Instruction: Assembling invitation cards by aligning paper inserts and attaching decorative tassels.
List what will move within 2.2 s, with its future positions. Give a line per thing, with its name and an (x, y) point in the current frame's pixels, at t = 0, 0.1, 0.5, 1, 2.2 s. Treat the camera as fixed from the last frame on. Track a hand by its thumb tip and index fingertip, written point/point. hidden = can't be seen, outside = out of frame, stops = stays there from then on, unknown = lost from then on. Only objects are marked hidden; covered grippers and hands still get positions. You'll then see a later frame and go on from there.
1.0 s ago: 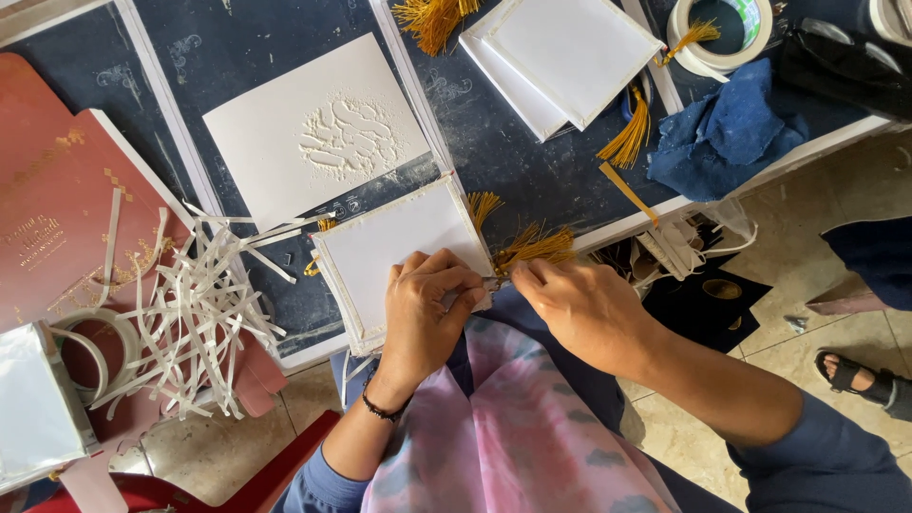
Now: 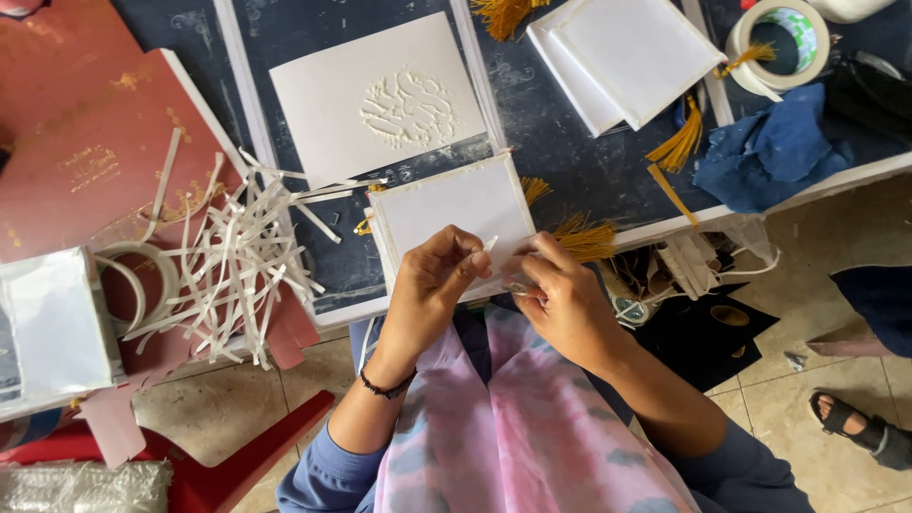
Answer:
small metal blade tool: (520, 289) (520, 287) (510, 276) (509, 265) (415, 293)
white tape backing strip: (487, 247) (467, 257) (331, 314) (341, 360) (319, 297)
left hand: (485, 256)/(487, 265) (463, 266)/(466, 277) (323, 321)/(329, 332) (347, 319)/(355, 327) (393, 315)/(399, 327)
right hand: (509, 283)/(505, 277) (509, 281)/(505, 277) (507, 276)/(504, 279) (501, 274)/(505, 274) (459, 298)/(450, 292)

